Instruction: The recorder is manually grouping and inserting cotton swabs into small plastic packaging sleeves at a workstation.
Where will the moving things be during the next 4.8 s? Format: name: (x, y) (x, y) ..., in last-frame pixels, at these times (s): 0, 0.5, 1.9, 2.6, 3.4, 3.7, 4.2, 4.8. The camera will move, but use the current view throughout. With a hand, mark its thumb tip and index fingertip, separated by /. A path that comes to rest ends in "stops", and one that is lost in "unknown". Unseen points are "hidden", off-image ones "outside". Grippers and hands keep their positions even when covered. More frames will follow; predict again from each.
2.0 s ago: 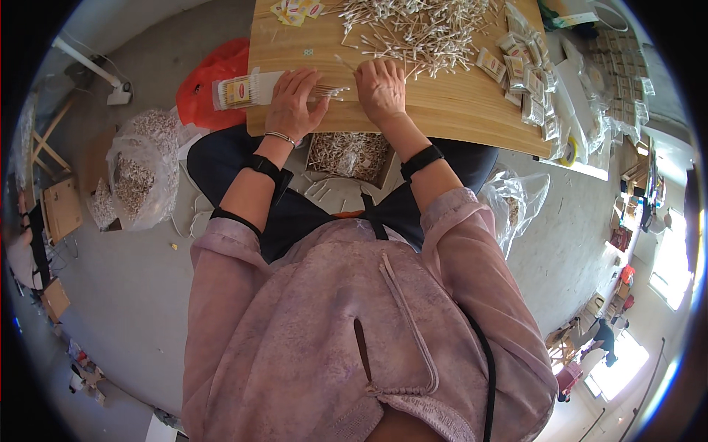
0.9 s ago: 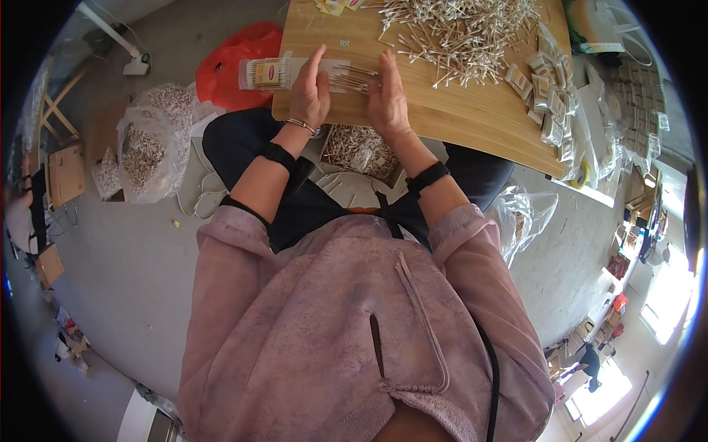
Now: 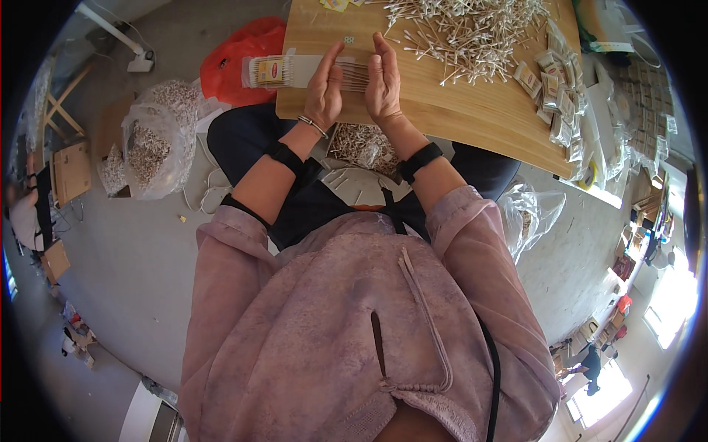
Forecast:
bunch of aligned cotton swabs: (353, 77) (344, 74) (337, 74) (353, 77) stops
left hand: (342, 67)/(338, 44) (313, 58)/(322, 41) (317, 56)/(325, 41) (347, 69)/(345, 51) (351, 72)/(349, 61) (353, 73)/(349, 61) (354, 73)/(348, 61) (340, 62)/(345, 50)

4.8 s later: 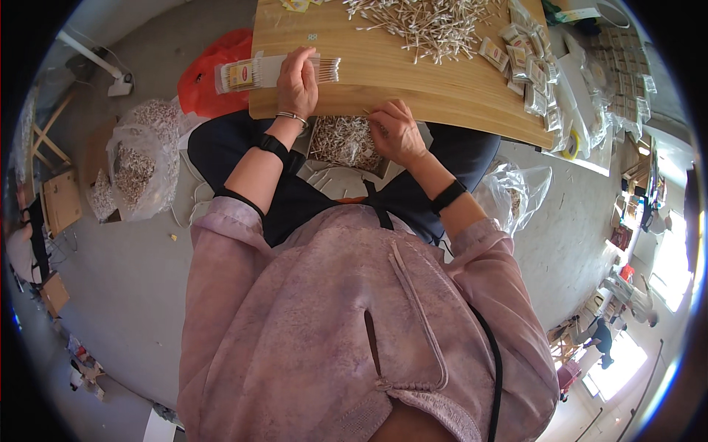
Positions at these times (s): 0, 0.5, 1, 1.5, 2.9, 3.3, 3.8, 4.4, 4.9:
left hand: (309, 62)/(313, 50) (293, 57)/(300, 43) (297, 60)/(307, 47) (293, 59)/(306, 47) (321, 102)/(314, 80) (322, 99)/(314, 76) (323, 92)/(313, 69) (314, 82)/(311, 66) (295, 74)/(290, 60)
right hand: (375, 123)/(371, 117) (346, 56)/(349, 39) (325, 66)/(330, 45) (315, 94)/(323, 59) (314, 98)/(326, 58) (314, 97)/(325, 59) (316, 93)/(326, 58) (312, 96)/(326, 59) (373, 71)/(384, 51)

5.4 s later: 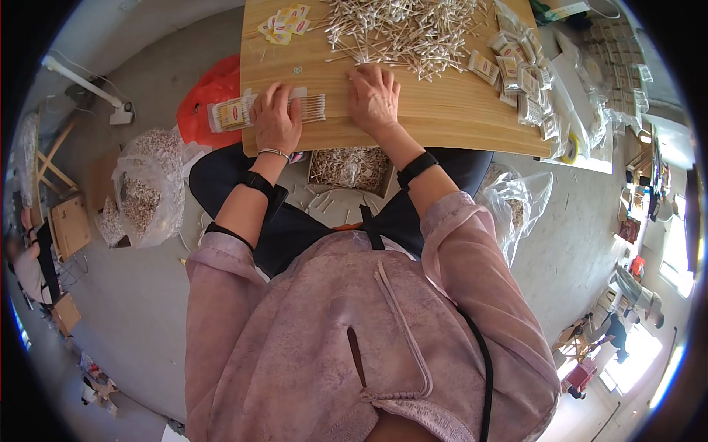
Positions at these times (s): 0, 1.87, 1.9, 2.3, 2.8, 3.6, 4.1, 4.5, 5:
right hand: (355, 88)/(350, 72) (359, 84)/(363, 81) (358, 85)/(362, 82) (323, 86)/(326, 81) (319, 79)/(318, 77) (330, 100)/(329, 72) (326, 118)/(317, 93) (319, 109)/(320, 84) (318, 107)/(315, 84)

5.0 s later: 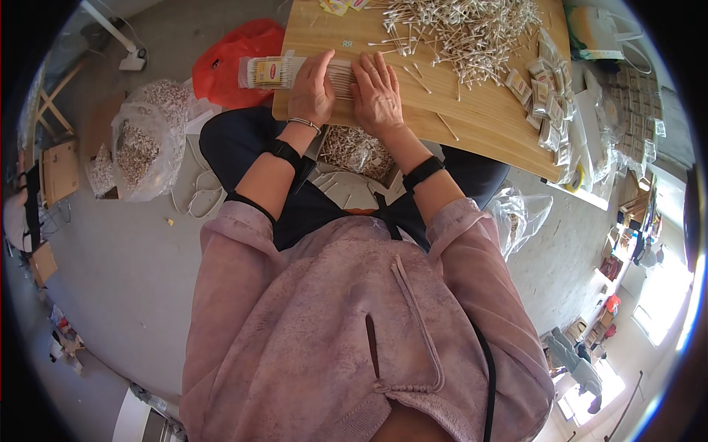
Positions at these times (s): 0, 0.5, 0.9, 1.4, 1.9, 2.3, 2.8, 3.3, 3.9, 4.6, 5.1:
single wooden cotton swab: (447, 126) (447, 126) (447, 126) (447, 126) (447, 126) (447, 126) (447, 126) (447, 126) (446, 123) (359, 74) hidden
single wooden cotton swab: (417, 80) (417, 80) (417, 80) (417, 80) (400, 69) (368, 63) (372, 62) hidden hidden hidden hidden
left hand: (323, 74)/(332, 50) (325, 73)/(333, 51) (331, 70)/(332, 51) (335, 70)/(334, 60) (339, 71)/(335, 64) (340, 71)/(337, 60) (339, 70)/(336, 54) (334, 70)/(333, 55) (338, 72)/(342, 57) (328, 69)/(329, 54) (335, 73)/(333, 67)
right hand: (354, 86)/(356, 63) (356, 77)/(359, 71) (367, 77)/(369, 72) (393, 127)/(395, 120) (395, 73)/(395, 67) (366, 65)/(364, 58) (388, 77)/(389, 73) (365, 73)/(360, 60) (443, 121)/(448, 111) (367, 75)/(369, 66) (346, 66)/(347, 61)

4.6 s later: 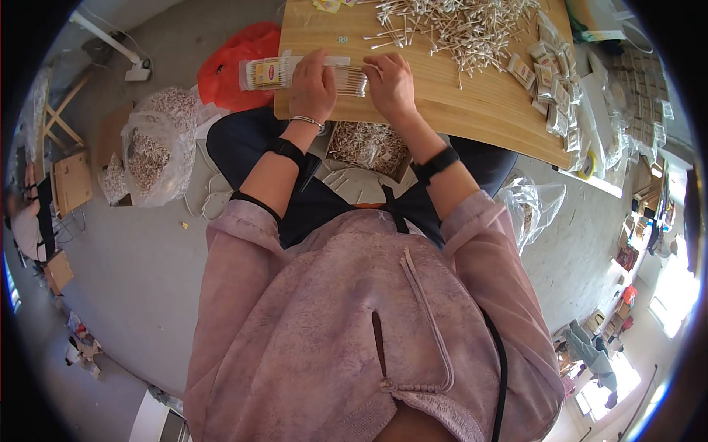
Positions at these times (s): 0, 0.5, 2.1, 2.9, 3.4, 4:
left hand: (327, 67)/(326, 51) (334, 70)/(332, 64) stops
right hand: (366, 69)/(368, 61) (345, 62)/(345, 57) (414, 74)/(411, 66) (413, 64)/(417, 59) (410, 65)/(401, 57) (420, 94)/(425, 86)

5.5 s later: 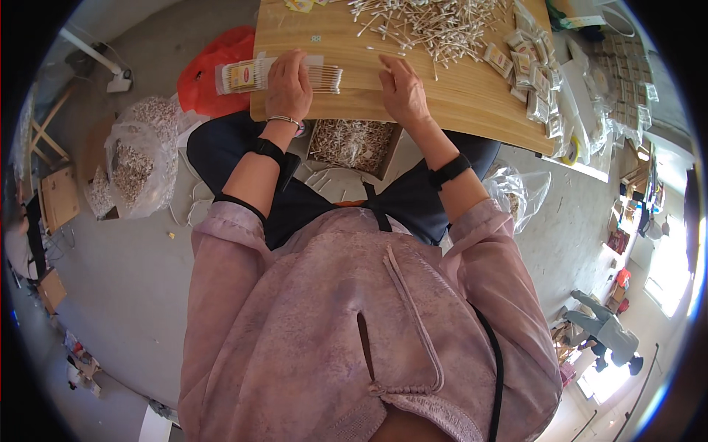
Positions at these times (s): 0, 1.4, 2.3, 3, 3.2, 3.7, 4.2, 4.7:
left hand: (303, 64)/(304, 54) (314, 111)/(312, 89) (319, 104)/(311, 81) (319, 94)/(312, 73) (319, 93)/(312, 73) (314, 89)/(311, 67) stops
right hand: (380, 73)/(381, 59) (313, 105)/(322, 63) unknown

